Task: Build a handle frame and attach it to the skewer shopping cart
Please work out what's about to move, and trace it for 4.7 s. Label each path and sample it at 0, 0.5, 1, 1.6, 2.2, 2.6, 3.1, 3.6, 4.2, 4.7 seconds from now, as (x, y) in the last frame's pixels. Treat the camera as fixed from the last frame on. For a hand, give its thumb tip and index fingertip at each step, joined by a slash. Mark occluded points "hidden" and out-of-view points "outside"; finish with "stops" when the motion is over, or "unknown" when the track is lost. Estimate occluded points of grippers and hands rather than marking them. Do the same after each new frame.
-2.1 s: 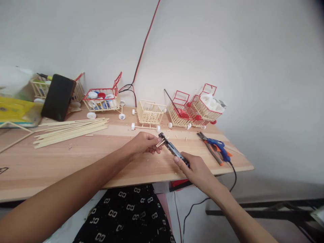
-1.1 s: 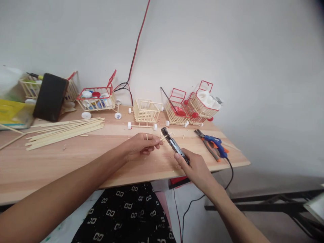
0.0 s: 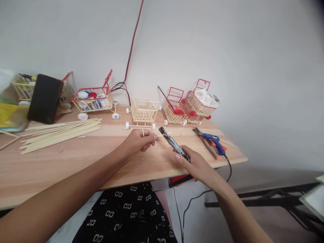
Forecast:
black hand cutter: (174, 144) (183, 129) (174, 131) (177, 133) (180, 147) (171, 151) stops
short wooden skewer piece: (143, 134) (151, 143) (150, 143) (147, 138) (144, 135) (145, 137) stops
thin wooden skewer piece: (163, 135) (167, 144) (163, 145) (164, 145) (163, 135) (161, 142) stops
left hand: (159, 136)/(157, 141) (159, 145)/(159, 148) (158, 145)/(159, 149) (163, 144)/(161, 144) (161, 140)/(159, 143) (159, 144)/(160, 145) (160, 143)/(160, 145) (161, 141)/(160, 149) (160, 144)/(160, 147) (160, 139)/(159, 150)
right hand: (174, 155)/(174, 154) (178, 143)/(180, 143) (170, 144)/(170, 144) (164, 145)/(167, 143) (179, 153)/(177, 161) (172, 157)/(173, 169) (171, 156)/(172, 167) (171, 157)/(176, 166) (168, 157)/(171, 165) (170, 155)/(175, 168)

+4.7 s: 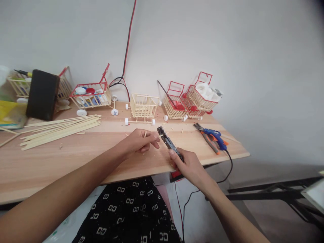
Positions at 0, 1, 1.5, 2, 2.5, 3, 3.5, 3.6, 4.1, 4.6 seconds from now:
black hand cutter: (170, 144) (168, 141) (177, 136) (175, 125) (162, 123) (162, 124) (177, 123) stops
short wooden skewer piece: (145, 134) (147, 135) (147, 135) (150, 137) (152, 137) (153, 140) (162, 137) stops
thin wooden skewer piece: (160, 137) (158, 135) (159, 135) (161, 138) (154, 139) (154, 141) (163, 137) stops
left hand: (159, 134)/(158, 145) (157, 138)/(156, 146) (159, 138)/(159, 143) (163, 141)/(162, 145) (161, 138)/(164, 129) (161, 142)/(156, 124) (163, 142)/(162, 146) (164, 142)/(162, 146) (164, 144)/(164, 145) (163, 138)/(161, 140)
right hand: (170, 150)/(175, 163) (167, 148)/(176, 161) (174, 141)/(176, 155) (162, 135)/(163, 139) (157, 136)/(156, 137) (156, 136)/(157, 138) (164, 131)/(165, 135) (164, 131)/(164, 134) stops

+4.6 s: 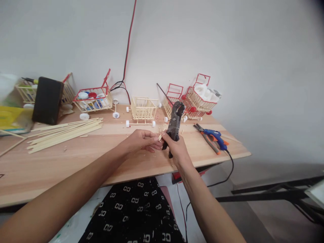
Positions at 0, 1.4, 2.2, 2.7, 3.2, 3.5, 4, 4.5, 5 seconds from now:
black hand cutter: (175, 126) (179, 141) (171, 145) (169, 146) (168, 145) (168, 145) (171, 127) (182, 128) (176, 135)
left hand: (162, 139)/(161, 142) (163, 140)/(161, 143) (162, 142)/(160, 146) (161, 142)/(157, 146) (161, 141)/(157, 146) (161, 141)/(158, 145) (165, 144)/(162, 147) (164, 142)/(165, 136) (162, 137)/(161, 135)
right hand: (162, 132)/(162, 137) (176, 146)/(175, 158) (173, 154)/(178, 167) (170, 154)/(178, 166) (168, 153)/(176, 165) (169, 153)/(177, 164) (164, 138)/(168, 146) (169, 133)/(169, 142) (163, 132)/(160, 137)

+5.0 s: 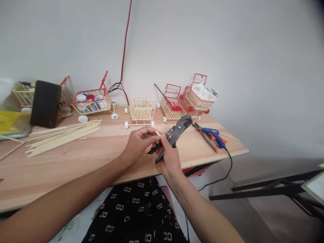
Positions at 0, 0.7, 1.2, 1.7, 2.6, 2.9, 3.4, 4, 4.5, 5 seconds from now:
black hand cutter: (174, 134) (173, 134) (174, 134) (164, 127) (171, 144) (168, 142) (168, 144) (169, 142) stops
left hand: (161, 138)/(160, 135) (158, 134)/(156, 137) (157, 135)/(157, 137) (160, 142)/(161, 145) (159, 138)/(158, 139) (159, 139)/(158, 140) (159, 142)/(158, 143) (159, 141)/(158, 140) (160, 140)/(158, 140) (158, 135)/(157, 137)
right hand: (162, 133)/(159, 137) (161, 139)/(159, 142) (164, 139)/(161, 143) (161, 141)/(160, 140) (173, 149)/(175, 156) (169, 151)/(172, 157) (169, 151)/(178, 159) (170, 150)/(173, 156) (168, 152)/(180, 155) (169, 148)/(180, 157)

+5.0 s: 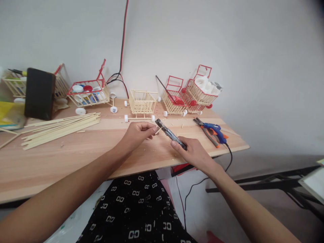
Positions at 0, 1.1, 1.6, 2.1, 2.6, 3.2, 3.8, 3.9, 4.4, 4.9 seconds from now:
black hand cutter: (171, 135) (168, 138) (167, 137) (172, 137) (170, 136) (168, 136) (170, 136) (175, 133) (174, 128) (176, 131)
left hand: (159, 129)/(158, 131) (160, 136)/(161, 139) (161, 134)/(157, 139) (163, 131)/(163, 136) (162, 131)/(161, 136) (161, 132)/(160, 136) (163, 132)/(163, 136) (163, 132)/(164, 136) (163, 129)/(163, 135) (161, 127)/(163, 134)
right hand: (171, 142)/(181, 151) (168, 146)/(178, 153) (168, 144)/(177, 150) (174, 142)/(173, 153) (171, 143)/(176, 154) (169, 143)/(175, 154) (171, 141)/(175, 155) (177, 137)/(176, 152) (173, 137)/(175, 144) (173, 141)/(182, 132)

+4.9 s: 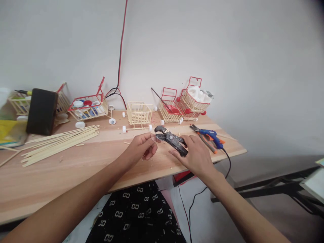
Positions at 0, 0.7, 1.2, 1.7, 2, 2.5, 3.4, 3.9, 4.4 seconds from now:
black hand cutter: (172, 140) (179, 129) (169, 130) (169, 132) (168, 132) (159, 133) (159, 132) (168, 132) (165, 132)
short wooden skewer piece: hidden hidden (160, 143) (160, 144) (160, 145) (154, 148) (149, 145) (159, 147) (159, 147)
thin wooden skewer piece: (155, 136) (160, 139) (157, 144) (158, 145) (158, 145) (153, 144) (151, 143) (160, 148) (160, 149)
left hand: (157, 137)/(159, 144) (161, 142)/(160, 147) (159, 145)/(156, 153) (159, 146)/(157, 151) (157, 144)/(158, 149) (157, 149)/(161, 143) (159, 147)/(158, 143) (160, 147)/(159, 150) (161, 149)/(159, 156)
right hand: (170, 150)/(179, 141) (170, 137)/(169, 140) (162, 144)/(164, 145) (163, 143)/(164, 147) (162, 144)/(164, 146) (159, 147)/(160, 148) (156, 148)/(157, 149) (163, 145)/(168, 150) (162, 146)/(164, 147)

